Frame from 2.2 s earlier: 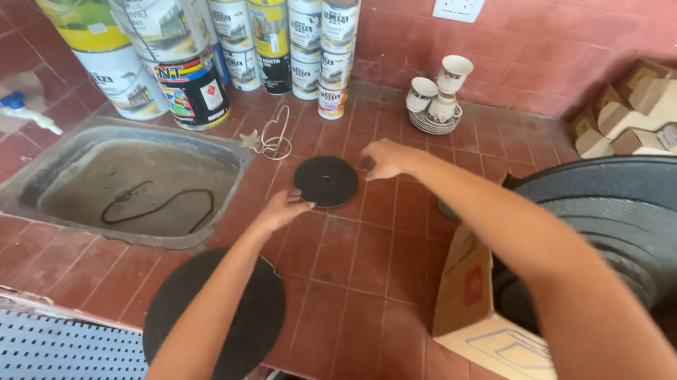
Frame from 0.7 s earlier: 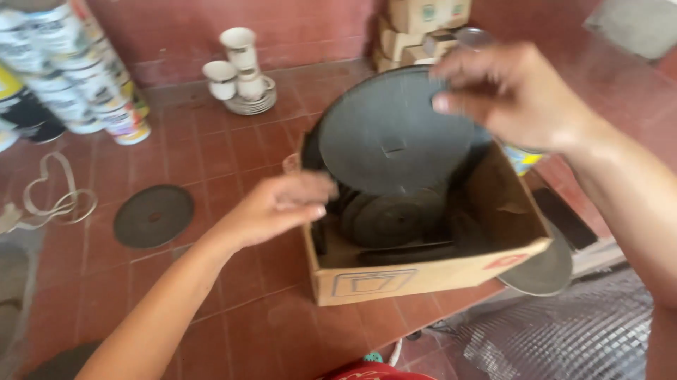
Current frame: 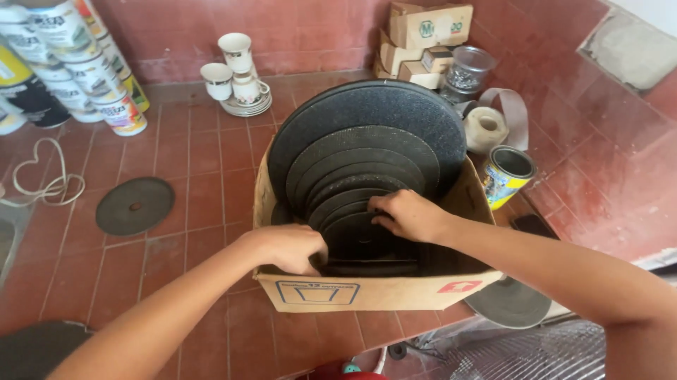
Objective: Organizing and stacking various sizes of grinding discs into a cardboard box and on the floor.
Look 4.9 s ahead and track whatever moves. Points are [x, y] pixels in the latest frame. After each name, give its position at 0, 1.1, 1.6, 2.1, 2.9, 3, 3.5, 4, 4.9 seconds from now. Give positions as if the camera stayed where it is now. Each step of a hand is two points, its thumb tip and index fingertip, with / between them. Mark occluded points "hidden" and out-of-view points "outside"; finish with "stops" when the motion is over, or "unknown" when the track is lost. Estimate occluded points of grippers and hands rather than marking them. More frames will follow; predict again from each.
small gray grinding disc: [134, 206] [134, 206] [134, 206] [134, 206] [134, 206] [130, 211] [135, 212] [138, 191] [366, 196]
bunch of small dark discs: hidden [369, 242] [369, 247] [375, 269] [372, 269] stops
left hand: [322, 283]/[318, 268] [338, 269]/[352, 223] [346, 270]/[354, 234] [337, 287]/[353, 246] [136, 219]/[121, 209] [141, 228]/[128, 213] [159, 230]/[137, 213] [160, 203]/[132, 192] [344, 226]/[361, 195]
right hand: [376, 221]/[373, 213] [392, 260]/[378, 222] [389, 268]/[371, 223] [419, 291]/[388, 263] [326, 227]/[300, 182] [325, 216]/[307, 170] [351, 162]/[367, 115] [344, 164]/[360, 113] [396, 184]/[394, 165]

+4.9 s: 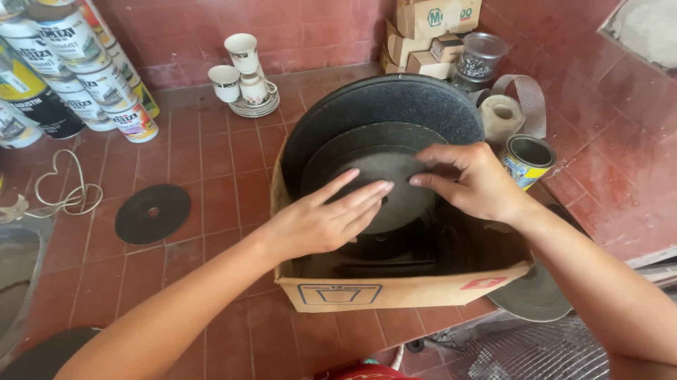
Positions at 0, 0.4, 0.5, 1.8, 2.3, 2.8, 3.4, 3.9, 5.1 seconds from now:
small gray grinding disc: [383, 194] [384, 234] [380, 240] [389, 236] [389, 236] [389, 236] hidden hidden hidden
small black grinding disc: [153, 213] [153, 213] [153, 213] [152, 211] [155, 210] [162, 152] [372, 158] [379, 225] [374, 233]
small thick grinding wheel with worn pink label: [279, 172] [279, 172] [279, 172] [279, 172] [279, 172] [279, 172] hidden hidden [292, 166]
left hand: [361, 226]/[380, 194] [336, 215]/[337, 174] [326, 215]/[319, 179] [161, 244]/[140, 222] [175, 230]/[155, 209] [191, 193]/[160, 159] [356, 192]/[376, 163] [282, 180]/[264, 146] [304, 184]/[288, 157]
right hand: [416, 182]/[413, 162] [402, 221]/[400, 211] [397, 227]/[396, 216] [402, 184]/[408, 172] [412, 176]/[422, 158] [411, 169]/[416, 145] [438, 153]/[433, 129] [415, 207]/[402, 193] [402, 164]/[407, 150]

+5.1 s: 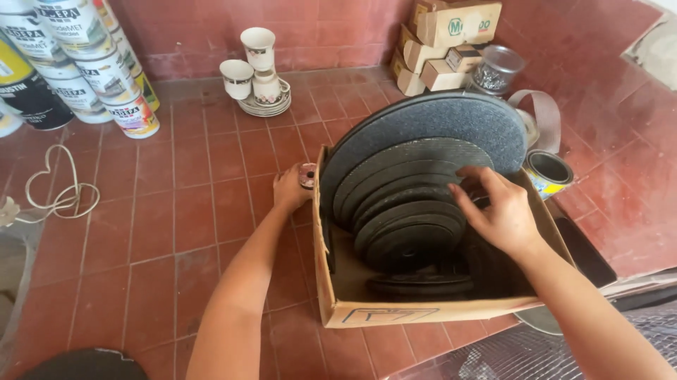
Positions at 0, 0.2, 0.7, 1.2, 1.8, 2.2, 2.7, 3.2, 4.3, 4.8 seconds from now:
small thick grinding wheel with worn pink label: [308, 175] [299, 192] [245, 279] [246, 273] [388, 286] [396, 275] [399, 270] [370, 245] [400, 262] [365, 252]
small thick grinding wheel with red and blue label: hidden hidden [251, 300] [273, 353] stops
left hand: [319, 194]/[302, 164] [308, 212]/[290, 179] [258, 300]/[219, 260] [264, 290]/[216, 258] [394, 298]/[367, 280] [396, 288]/[370, 274] [402, 290]/[382, 271] [339, 245]/[349, 223] [398, 285]/[380, 224] [312, 257]/[274, 217]
right hand: [453, 190]/[460, 175] [454, 195]/[461, 180] [452, 223]/[454, 202] [452, 227]/[452, 208] [437, 259]/[432, 233] [446, 263]/[439, 232] [434, 254]/[406, 215] [441, 242]/[421, 206] [433, 235]/[421, 201] [373, 254]/[364, 227]

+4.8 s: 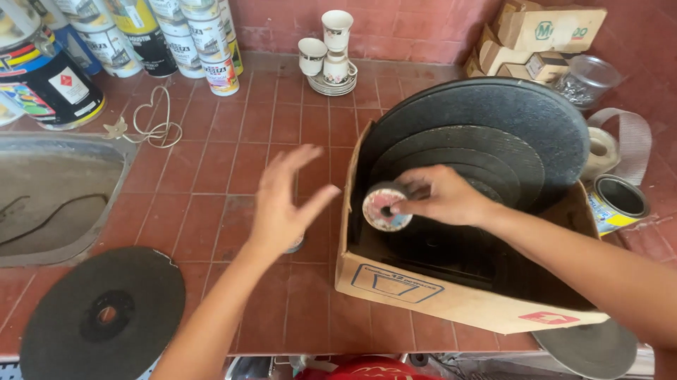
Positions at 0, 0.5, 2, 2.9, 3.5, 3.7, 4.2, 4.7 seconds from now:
small thick grinding wheel with worn pink label: [387, 208] [362, 233] hidden [365, 245] stops
small thick grinding wheel with red and blue label: [293, 243] [288, 230] [390, 189] [379, 194] [369, 210] [369, 209] hidden hidden
large chipped grinding disc with dark hub: [106, 315] [106, 315] [106, 315] [106, 315] [106, 315] [106, 315] [123, 303] [93, 323]
left hand: [337, 191]/[313, 149] [298, 246]/[280, 210] [399, 232]/[361, 143] [350, 217]/[322, 149] [299, 288]/[289, 262] [255, 289]/[240, 269] [94, 368]/[78, 376] outside
right hand: [394, 212]/[392, 189] [363, 243]/[377, 226] [429, 207]/[415, 154] [385, 220]/[388, 167] [372, 230]/[369, 191] [372, 229]/[365, 185] [353, 175]/[343, 137] [163, 249]/[140, 215]

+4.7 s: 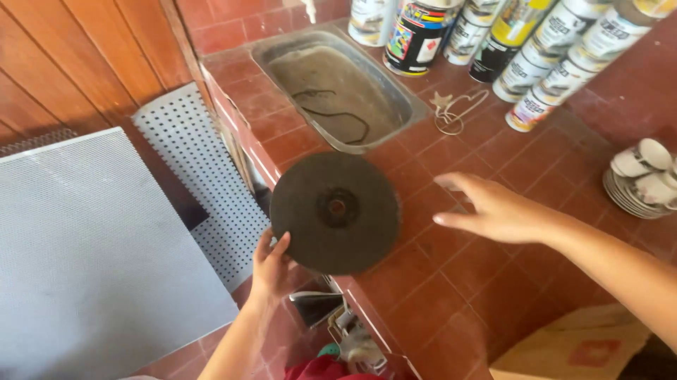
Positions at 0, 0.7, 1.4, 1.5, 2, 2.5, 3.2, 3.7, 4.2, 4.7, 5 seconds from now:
large chipped grinding disc with dark hub: [336, 209] [459, 210] outside outside outside outside outside outside outside outside hidden
left hand: [288, 235]/[283, 225] [355, 207]/[361, 191] outside outside outside outside outside outside outside outside outside
right hand: [442, 221]/[441, 183] [549, 232]/[532, 221] outside outside unknown

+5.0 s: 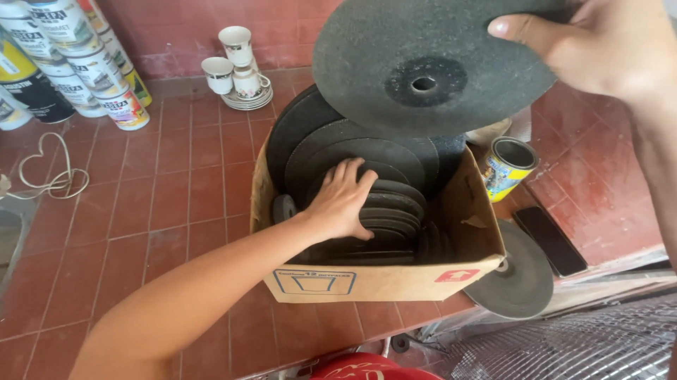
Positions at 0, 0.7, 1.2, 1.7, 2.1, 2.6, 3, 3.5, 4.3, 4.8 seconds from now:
large chipped grinding disc with dark hub: [434, 63] [441, 80] [398, 127] [359, 177] [353, 167] stops
medium gray grinding disc with scratch: hidden hidden hidden hidden [394, 193] [427, 127] [465, 94] [403, 139] [435, 95] [430, 102]
left hand: [365, 236]/[371, 179] [366, 224]/[369, 173] [364, 239]/[369, 193] [362, 243]/[373, 197] [363, 247]/[379, 186] [365, 232]/[385, 181] [362, 227]/[379, 181] [355, 219]/[370, 211] [365, 237]/[378, 189] [360, 228]/[380, 193]
right hand: [508, 25]/outside [511, 45]/outside [430, 94]/[426, 84] [372, 158]/[367, 144] [394, 201]/[385, 198] [470, 104]/[461, 87] [529, 64]/[523, 41] [442, 111]/[427, 94] [490, 62]/[482, 51] [483, 74]/[475, 57]

